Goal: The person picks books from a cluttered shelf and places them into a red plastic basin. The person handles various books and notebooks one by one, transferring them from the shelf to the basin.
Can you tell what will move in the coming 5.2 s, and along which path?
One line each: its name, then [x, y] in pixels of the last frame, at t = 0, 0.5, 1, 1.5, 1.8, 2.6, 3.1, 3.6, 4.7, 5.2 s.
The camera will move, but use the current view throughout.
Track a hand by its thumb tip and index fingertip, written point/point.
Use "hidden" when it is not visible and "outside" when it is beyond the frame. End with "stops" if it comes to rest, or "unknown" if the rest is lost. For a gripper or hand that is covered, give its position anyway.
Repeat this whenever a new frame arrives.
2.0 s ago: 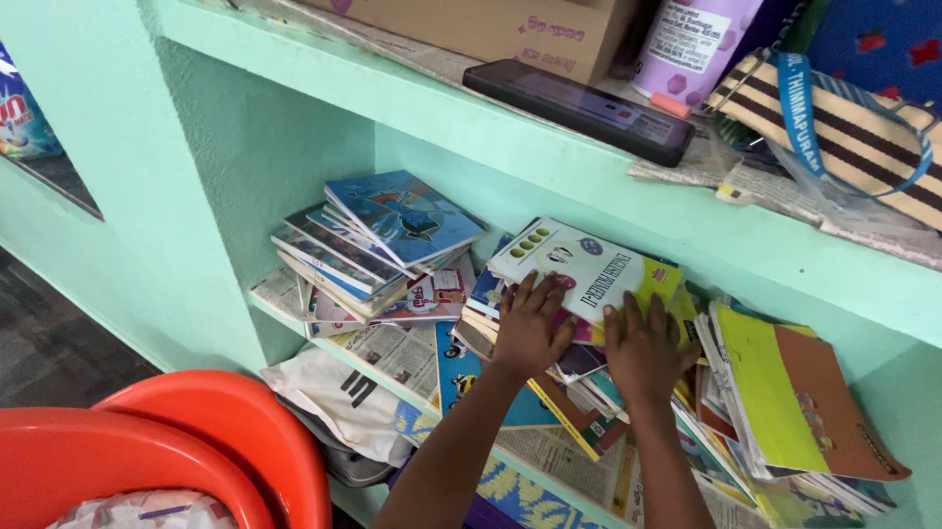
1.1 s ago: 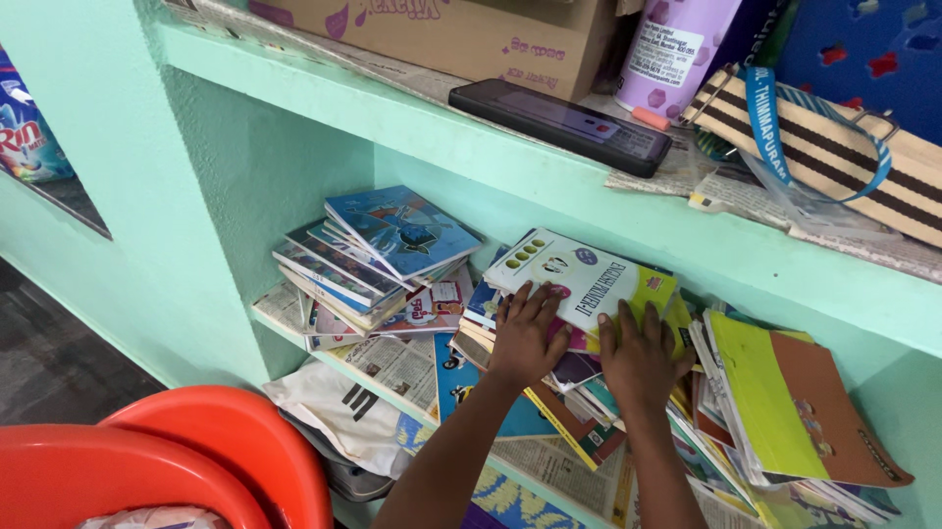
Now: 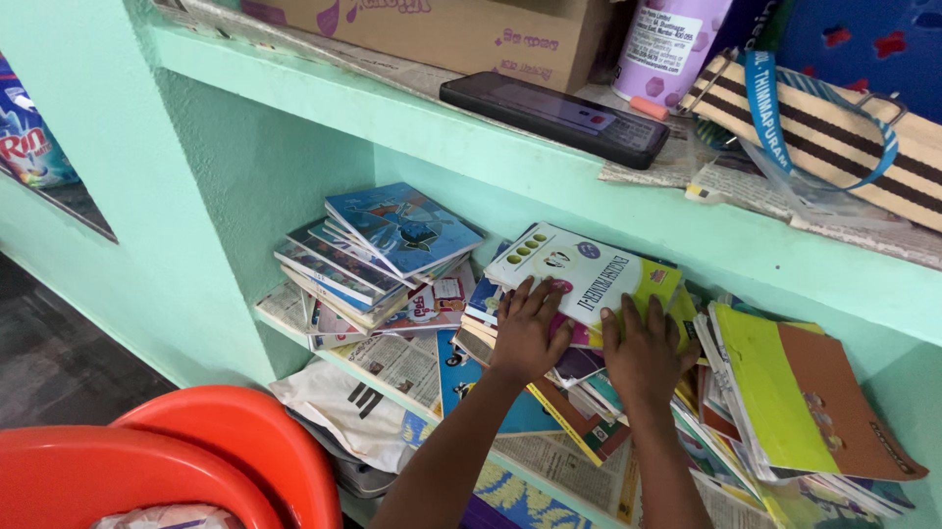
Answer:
white and yellow English Primer book: [583, 279] [585, 279] [570, 324] [342, 368] [212, 501] outside outside stops
blue and green Grammar and Composition book: hidden hidden [566, 258] [566, 258] [566, 258] [566, 258] [566, 258] [566, 258] [591, 326] [466, 371]
left hand: [567, 325]/[561, 287] [573, 326]/[567, 284] [541, 353]/[550, 334] [387, 417]/[385, 378] outside outside outside [432, 440]/[441, 427] [641, 369]/[645, 334] [393, 357]/[357, 320]
right hand: [606, 318]/[627, 300] [609, 316]/[628, 299] [648, 417]/[675, 399] [400, 428]/[402, 383] [296, 499]/[282, 461] outside/[252, 504] outside [487, 490]/[484, 472] [582, 434]/[635, 394] [483, 396]/[497, 356]

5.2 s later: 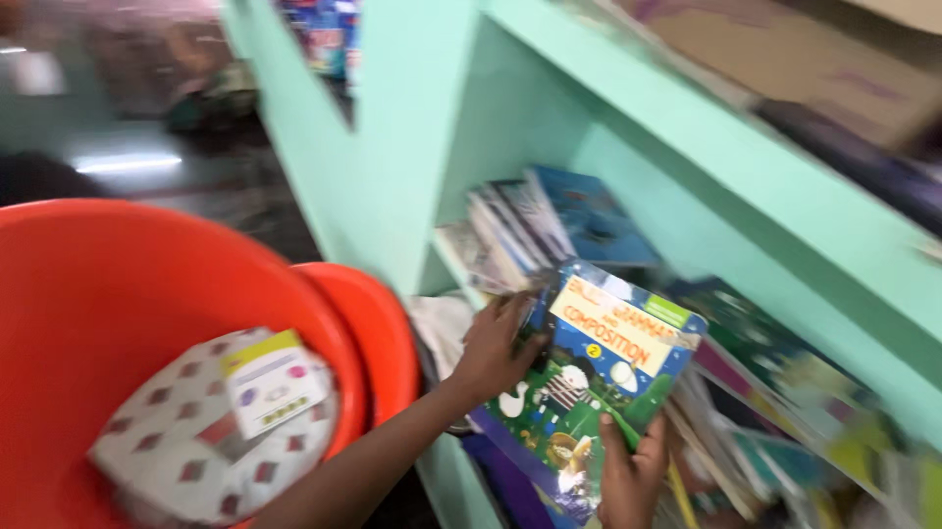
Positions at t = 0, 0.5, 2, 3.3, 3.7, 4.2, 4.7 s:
blue and green Grammar and Composition book: [589, 385] [346, 362] [278, 378] stops
green Composition book with pink and white corner: [765, 360] hidden hidden [709, 372] [677, 385] [566, 355] [334, 350]
left hand: [538, 341]/[523, 295] [326, 419]/[333, 407] [335, 445]/[331, 436] [698, 422]/[698, 407] [694, 472]/[702, 467] [518, 355]/[503, 307] [311, 408]/[310, 389]
right hand: [605, 416]/[631, 387] [387, 389]/[390, 377] [372, 434]/[378, 427] [756, 452]/[775, 445] [628, 440]/[626, 422] [563, 402]/[571, 391] [371, 352]/[374, 341]

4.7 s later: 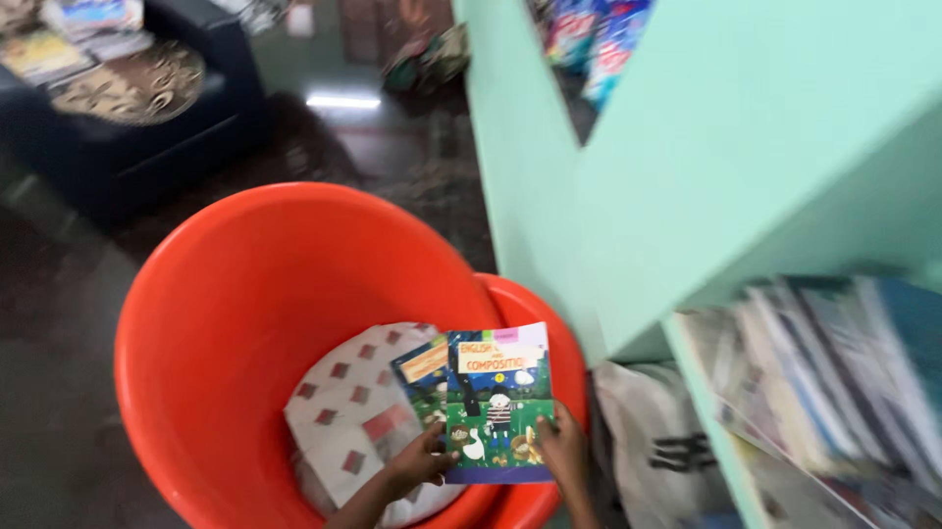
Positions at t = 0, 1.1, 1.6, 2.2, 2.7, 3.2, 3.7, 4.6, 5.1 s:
green Composition book with pink and white corner: [499, 404] [421, 380] [421, 380] [421, 380] [421, 380] [421, 380] [421, 380] hidden hidden
white English Reader book: outside outside outside outside outside outside [456, 410] [432, 381] [432, 381]
left hand: [457, 455]/[458, 427] [466, 457]/[465, 442] outside outside outside [635, 507]/[627, 506] [435, 472]/[427, 484] [448, 464]/[442, 442] outside/[738, 525]
right hand: [536, 417]/[540, 400] [510, 445]/[515, 430] outside outside outside outside [495, 439]/[503, 426] [506, 440]/[517, 412] outside

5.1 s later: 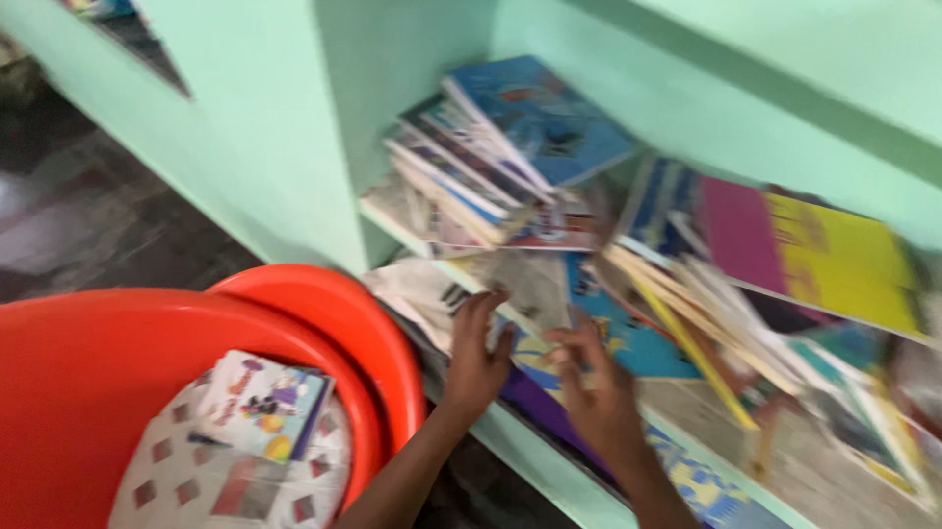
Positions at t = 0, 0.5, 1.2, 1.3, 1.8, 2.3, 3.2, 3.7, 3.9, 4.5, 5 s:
yellow and pink giraffe notebook: [802, 253] [822, 245] [834, 312] [826, 305] [463, 313] [297, 416] [256, 386] stops
purple sunset notebook: hidden hidden [777, 215] [777, 215] [777, 215] [777, 215] [777, 215] [777, 215] [804, 242] [734, 309] [458, 314]
left hand: [510, 328]/[505, 297] [738, 310]/[747, 256] [754, 394]/[757, 382] [747, 420]/[751, 393] [409, 343]/[415, 336] [314, 457]/[324, 460] [320, 415]/[316, 409] [501, 332]/[508, 316] [655, 319]/[678, 297] [648, 297]/[624, 267] [424, 364]/[409, 330]
right hand: [562, 350]/[565, 319] [764, 303]/[795, 271] [824, 359]/[804, 330] [780, 354]/[785, 319] [501, 334]/[495, 317] [342, 392]/[338, 372] [379, 393]/[378, 379] [608, 352]/[605, 331] [748, 316]/[773, 279] [760, 411]/[727, 372] [529, 365]/[540, 328]

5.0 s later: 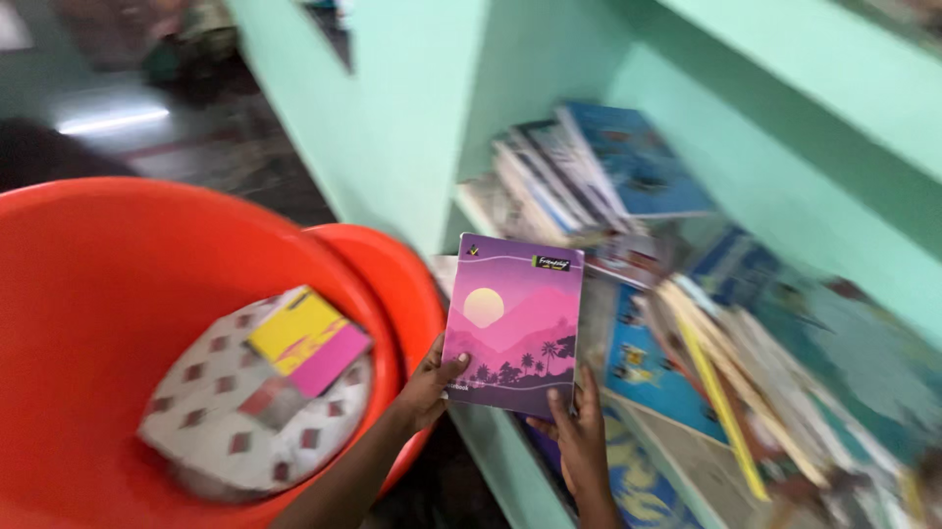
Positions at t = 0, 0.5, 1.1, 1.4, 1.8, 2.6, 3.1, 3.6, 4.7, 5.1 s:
purple sunset notebook: [512, 323] [346, 347] [332, 332] [320, 335] [320, 335] [320, 335] [320, 335] [320, 335] hidden hidden
colourful school notebook: [854, 360] [854, 360] [854, 360] [854, 360] [854, 360] [832, 435] [512, 327] [359, 335] [333, 337] [333, 337]
colourful school notebooks: hidden hidden hidden hidden hidden [842, 339] [842, 339] hidden hidden [841, 389]
left hand: [467, 357]/[463, 325] [335, 395]/[330, 384] [340, 396]/[321, 380] [344, 391]/[321, 376] [560, 334]/[572, 319] [721, 459]/[737, 421] [467, 364]/[474, 340] [353, 371]/[348, 362] [417, 391]/[423, 380] [749, 416]/[773, 386]
right hand: [559, 394]/[580, 368] [397, 362]/[399, 339] [386, 368]/[391, 341] [401, 383]/[411, 371] [662, 416]/[656, 411] [790, 517]/[809, 498] [567, 398]/[587, 365] [409, 351]/[412, 338] [511, 354]/[499, 332] [777, 431]/[852, 420]

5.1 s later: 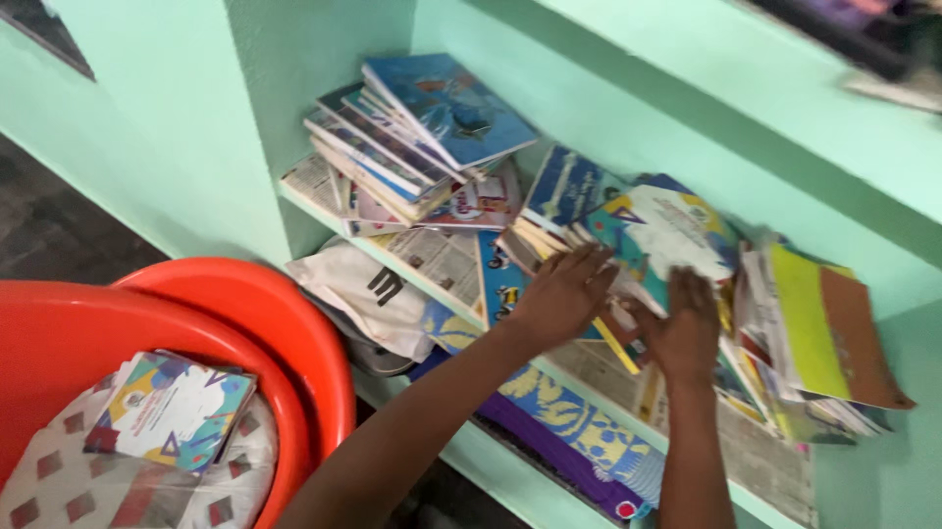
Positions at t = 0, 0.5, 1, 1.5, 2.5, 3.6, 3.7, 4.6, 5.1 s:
colourful school notebooks: [665, 240] [616, 245] [585, 210] [575, 218] [235, 393] [174, 411] stops
worn colourful school notebook: hidden hidden hidden hidden hidden [640, 226] [640, 226] [407, 246] [162, 325]
left hand: [603, 301]/[612, 267] [579, 241]/[559, 222] [548, 209]/[529, 193] [537, 229]/[528, 213] [247, 451]/[232, 445] [407, 337]/[417, 311] [502, 319]/[518, 294] [370, 331]/[369, 288] [175, 385]/[171, 370]
right hand: [629, 302]/[676, 267] [670, 341]/[665, 313] [640, 305]/[692, 291] [638, 283]/[652, 267] [283, 374]/[277, 362] [506, 298]/[512, 274] [605, 287]/[629, 261] [489, 317]/[495, 274] [259, 316]/[248, 295]

